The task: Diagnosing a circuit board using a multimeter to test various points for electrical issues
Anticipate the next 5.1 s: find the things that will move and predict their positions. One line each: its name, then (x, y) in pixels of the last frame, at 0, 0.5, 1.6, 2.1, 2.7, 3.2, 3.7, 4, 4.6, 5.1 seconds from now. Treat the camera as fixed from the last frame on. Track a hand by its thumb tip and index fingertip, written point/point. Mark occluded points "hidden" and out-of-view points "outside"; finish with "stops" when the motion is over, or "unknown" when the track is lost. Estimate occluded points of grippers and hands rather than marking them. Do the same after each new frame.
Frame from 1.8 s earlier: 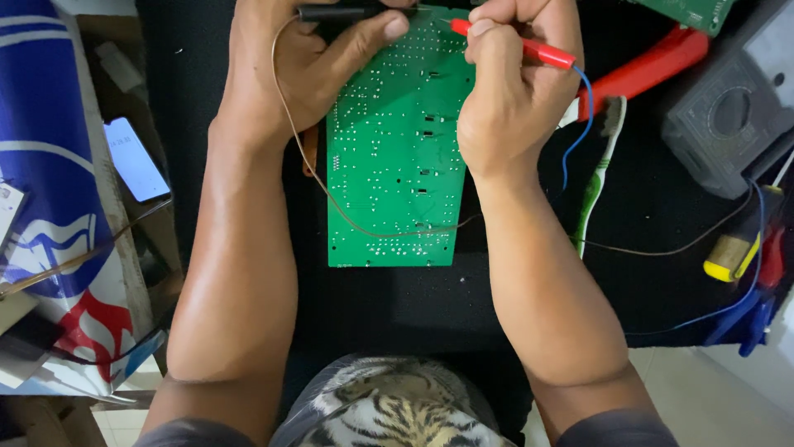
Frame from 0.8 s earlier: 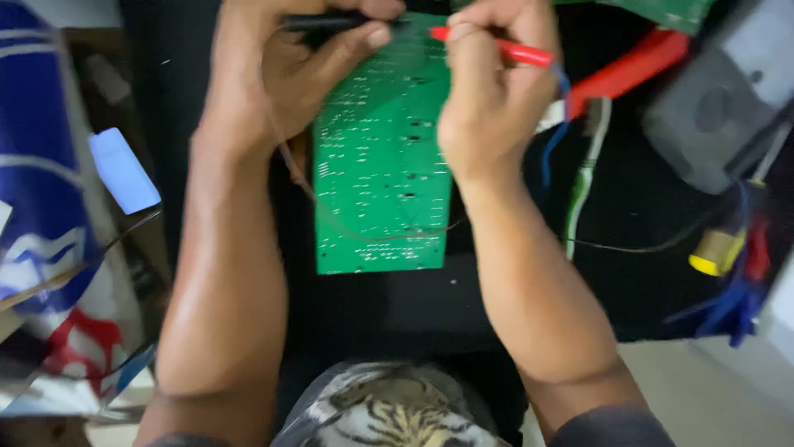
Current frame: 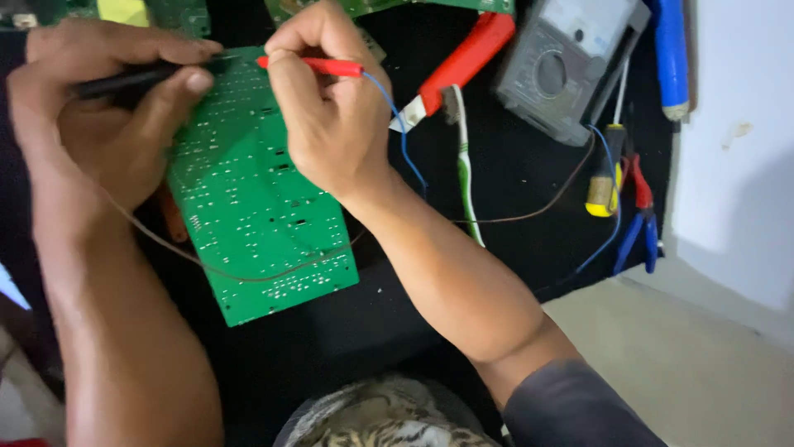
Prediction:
red multimeter probe: (310, 66) (309, 70) (299, 52) (305, 57) (291, 72) (301, 80) (297, 77) (299, 77) (294, 80) (303, 84)
black multimeter probe: (134, 78) (139, 78) hidden hidden (99, 85) (100, 81) (105, 76) (111, 70) (106, 78) (103, 85)
right hand: (289, 54)/(281, 69) (289, 65)/(280, 73) (278, 56)/(265, 34) (274, 48)/(271, 43) (264, 68)/(251, 59) (276, 78)/(259, 76) (271, 73)/(256, 75) (262, 60)/(253, 73) (256, 65)/(251, 77) (275, 77)/(265, 86)

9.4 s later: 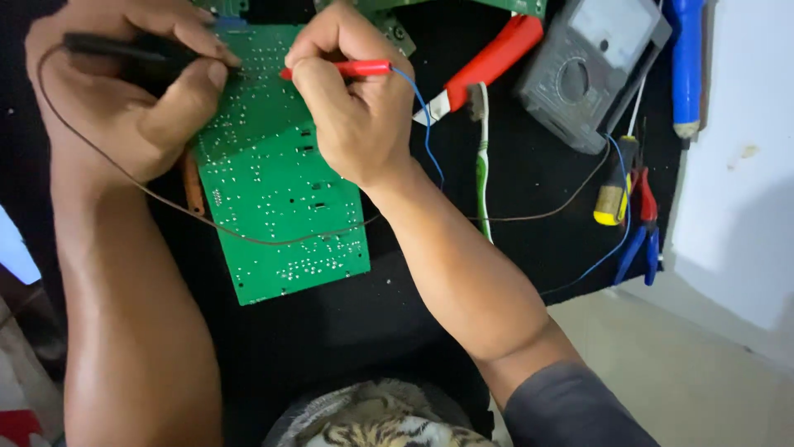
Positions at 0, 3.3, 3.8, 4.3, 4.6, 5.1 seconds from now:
black multimeter probe: (136, 53) (161, 46) stops
left hand: (216, 57)/(217, 58) (207, 38)/(207, 41) (218, 42)/(213, 44) (215, 44)/(215, 44) (218, 51)/(213, 46) (223, 57)/(221, 58)
right hand: (310, 58)/(304, 80) (304, 68)/(295, 74) (301, 67)/(292, 73) (303, 69)/(297, 75) (306, 78)/(297, 84) (303, 72)/(297, 81)

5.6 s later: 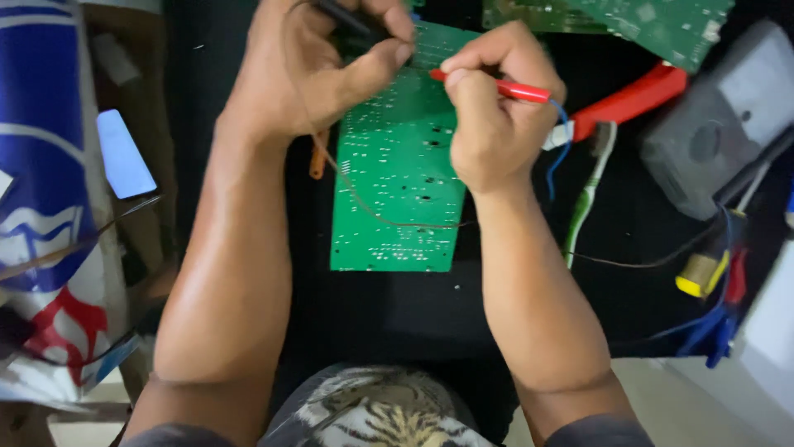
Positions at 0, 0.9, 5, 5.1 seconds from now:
red multimeter probe: (493, 86) (493, 84) (521, 54) (523, 50)
right hand: (463, 73)/(451, 77) (471, 67)/(457, 80) (496, 38)/(486, 50) (495, 42)/(483, 53)

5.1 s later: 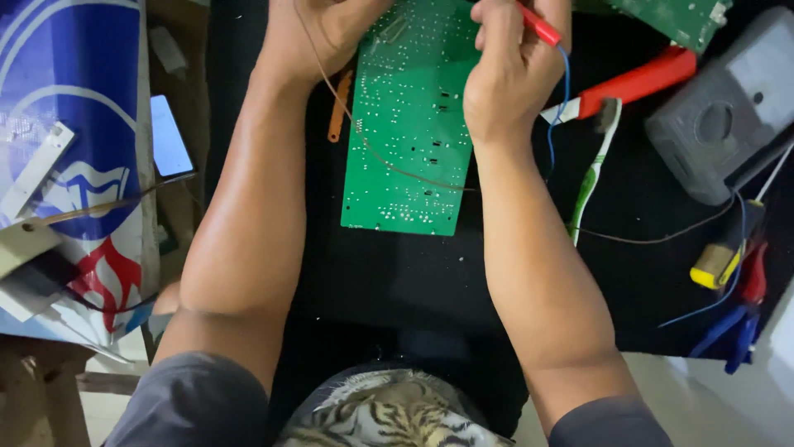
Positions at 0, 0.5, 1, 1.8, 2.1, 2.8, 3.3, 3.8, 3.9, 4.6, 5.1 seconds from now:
red multimeter probe: (524, 14) (513, 11) (510, 11) (507, 20) (507, 16) (512, 16) (514, 11) (511, 27) (510, 39) (500, 45) (501, 45)
right hand: (497, 6)/(487, 18) outside outside outside outside outside outside (492, 12)/(477, 8) (492, 24)/(475, 26) (480, 35)/(462, 41) (484, 35)/(464, 37)

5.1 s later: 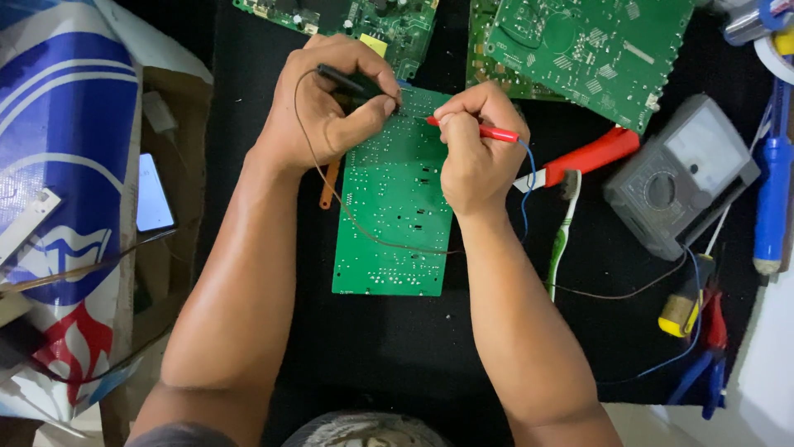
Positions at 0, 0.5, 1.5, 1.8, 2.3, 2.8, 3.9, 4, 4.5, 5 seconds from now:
left hand: (391, 98)/(391, 96) (385, 98)/(383, 91) (385, 99)/(389, 97) (388, 102)/(389, 98) (391, 102)/(391, 101) (390, 102)/(390, 100) (376, 103)/(389, 96) (377, 103)/(388, 96) (374, 98)/(388, 85) (373, 96)/(390, 86)
right hand: (459, 121)/(441, 122) (457, 110)/(442, 122) (459, 122)/(446, 125) (456, 121)/(444, 128) (454, 122)/(439, 128) (454, 121)/(439, 127) (442, 123)/(430, 125) stops

